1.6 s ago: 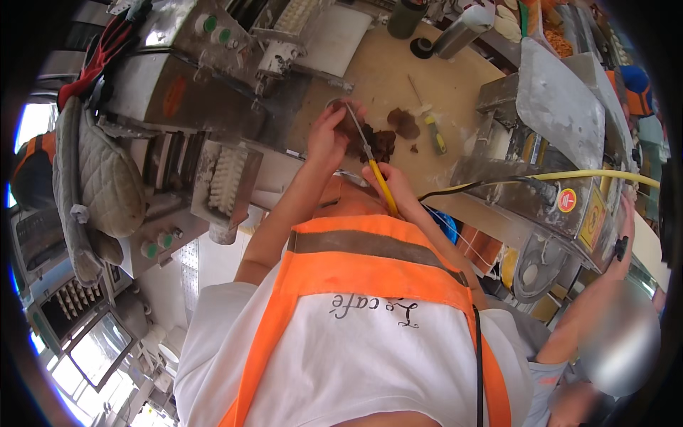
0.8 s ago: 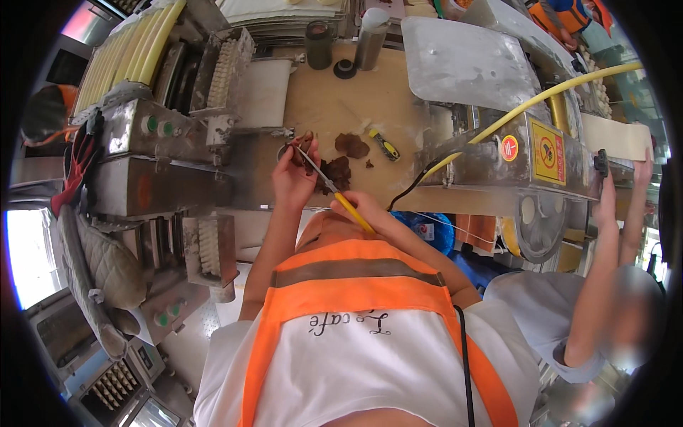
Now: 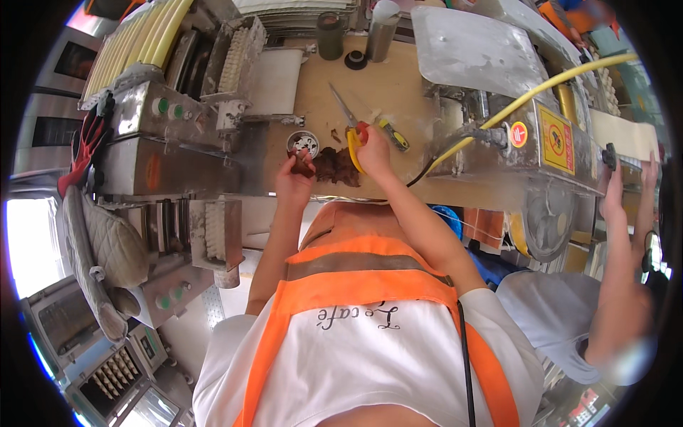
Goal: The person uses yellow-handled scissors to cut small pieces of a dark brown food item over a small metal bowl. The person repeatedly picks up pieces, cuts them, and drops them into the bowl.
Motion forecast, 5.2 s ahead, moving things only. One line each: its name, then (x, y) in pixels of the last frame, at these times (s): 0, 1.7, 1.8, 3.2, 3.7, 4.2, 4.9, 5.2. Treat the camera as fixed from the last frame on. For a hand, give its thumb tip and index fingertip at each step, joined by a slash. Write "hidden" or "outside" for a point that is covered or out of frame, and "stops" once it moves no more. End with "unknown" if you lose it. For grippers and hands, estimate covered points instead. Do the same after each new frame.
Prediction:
yellow-handled scissors: (352, 127) (372, 185) (372, 185) (365, 179) (364, 176) stops
large dark brown food slice: (303, 164) (318, 126) (319, 127) (328, 129) (331, 126) (334, 126) (338, 131) (342, 134)
left hand: (292, 158)/(295, 149) (308, 129)/(314, 109) (311, 129)/(316, 109) (327, 134)/(329, 112) (325, 129)/(330, 108) (333, 131)/(335, 108) (330, 126)/(341, 114) (333, 128)/(345, 118)
right hand: (354, 142)/(362, 135) (370, 207)/(381, 198) (369, 206)/(380, 198) (360, 199)/(371, 200) (358, 195)/(368, 198) (356, 191)/(365, 195) stops

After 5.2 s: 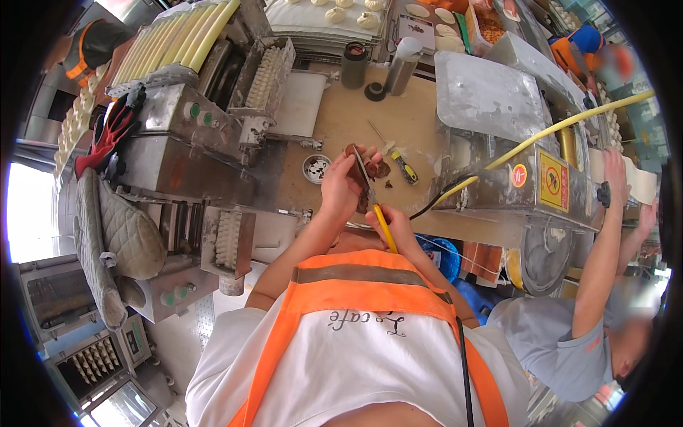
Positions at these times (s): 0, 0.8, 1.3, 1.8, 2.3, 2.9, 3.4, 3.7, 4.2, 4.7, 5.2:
yellow-handled scissors: (374, 200) (373, 197) (383, 211) (381, 214) (381, 212) (380, 212) (379, 212) (378, 210) (378, 210) (383, 212) (390, 218)
large dark brown food slice: (357, 163) (361, 169) (341, 159) (346, 158) (354, 161) (358, 160) (360, 158) (359, 156) (363, 155) (376, 156) (392, 167)
left hand: (350, 156)/(361, 148) (352, 162)/(364, 153) (329, 150)/(341, 140) (335, 152)/(344, 140) (347, 159)/(354, 145) (350, 162)/(359, 142) (351, 162)/(359, 139) (352, 161)/(359, 138) (356, 164)/(361, 137) (365, 156)/(374, 133) (378, 158)/(391, 141)
right hand: (365, 215)/(372, 217) (365, 211)/(372, 216) (375, 236)/(395, 226) (374, 238)/(395, 230) (374, 234)/(393, 231) (372, 233)/(390, 232) (371, 231)/(385, 228) (371, 230)/(384, 228) (370, 230)/(381, 227) (376, 231)/(387, 228) (381, 235)/(390, 227)

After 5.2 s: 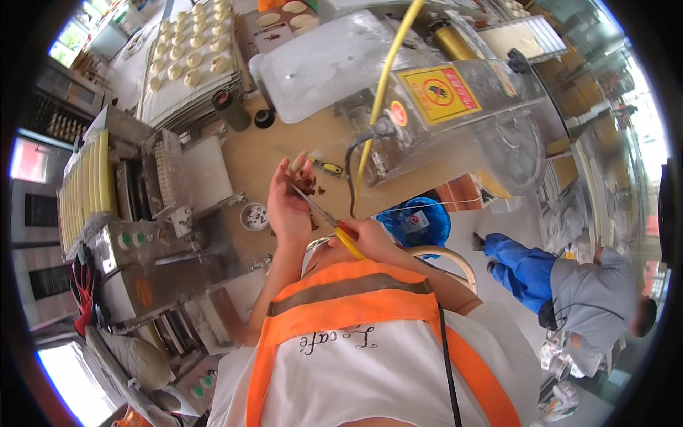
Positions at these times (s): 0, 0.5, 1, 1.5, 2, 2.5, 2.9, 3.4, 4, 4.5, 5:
yellow-handled scissors: (332, 222) (323, 229) (345, 236) (339, 231) (338, 227) (337, 224) (336, 222) (334, 219) (326, 219) (300, 195) (264, 219)
large dark brown food slice: (300, 181) (290, 193) (314, 195) (306, 196) (305, 193) (306, 195) (303, 194) (301, 194) (295, 198) (274, 218) (266, 239)
left hand: (282, 183)/(285, 160) (280, 187)/(287, 169) (301, 188)/(316, 172) (291, 191)/(304, 175) (293, 191)/(304, 174) (294, 190)/(305, 174) (291, 188)/(303, 172) (292, 190)/(302, 174) (285, 197)/(298, 182) (264, 217)/(265, 202) (260, 239)/(257, 227)
right hand: (333, 243)/(339, 229) (330, 249)/(339, 243) (343, 259)/(354, 248) (339, 254)/(348, 242) (339, 249)/(350, 240) (335, 244)/(346, 236) (335, 241)/(345, 234) (330, 240)/(342, 234) (325, 240)/(338, 235) (293, 221)/(299, 201) (270, 229)/(267, 216)

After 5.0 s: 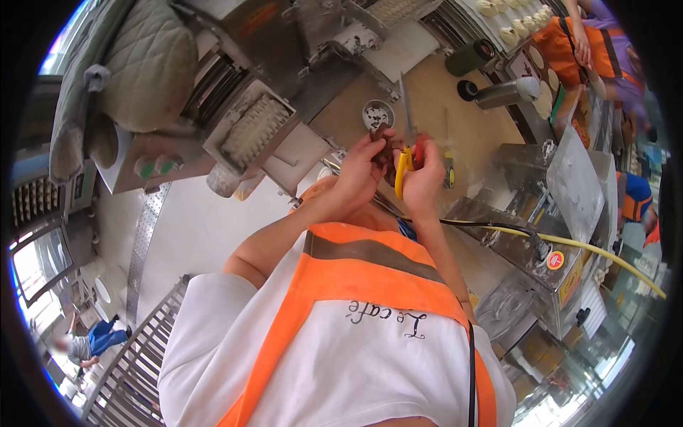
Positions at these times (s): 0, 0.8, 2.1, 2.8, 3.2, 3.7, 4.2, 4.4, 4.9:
yellow-handled scissors: (408, 141) (420, 138) (425, 131) (419, 144) (431, 139) (441, 142) stops
large dark brown food slice: (383, 148) (388, 153) (395, 160) (394, 165) (397, 170) (401, 172) stops
left hand: (379, 141)/(390, 133) (389, 148)/(392, 131) (399, 153)/(408, 146) (403, 144)/(409, 156) (410, 154)/(414, 167) (410, 156)/(413, 170) (406, 156)/(403, 170) (405, 153)/(400, 165) (411, 163)/(406, 171)
right hand: (399, 151)/(413, 144) (402, 150)/(417, 141) (408, 147)/(418, 135) (411, 157)/(421, 145) (416, 155)/(431, 137) (418, 155)/(428, 149) (417, 157)/(429, 150) (418, 158)/(429, 149) (417, 160)/(428, 155)

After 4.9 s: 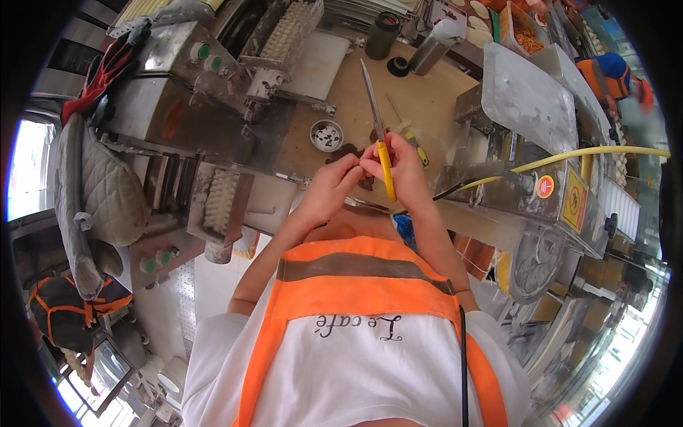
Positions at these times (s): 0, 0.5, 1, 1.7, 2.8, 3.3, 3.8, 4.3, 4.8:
yellow-handled scissors: (380, 135) (376, 140) (351, 180) stops
large dark brown food slice: (364, 176) (355, 165) (346, 158) stops
left hand: (360, 167)/(362, 175) (338, 158)/(341, 166) (319, 146)/(322, 151) (324, 143)/(324, 151) (322, 146)/(324, 154) (324, 143)/(326, 150) stops
right hand: (363, 161)/(373, 151) (359, 164)/(371, 155) (346, 199)/(361, 194) (347, 187)/(352, 193) (345, 193)/(356, 195) (344, 184)/(353, 195) (344, 183)/(357, 196) (342, 188)/(357, 196) (343, 189)/(358, 198)

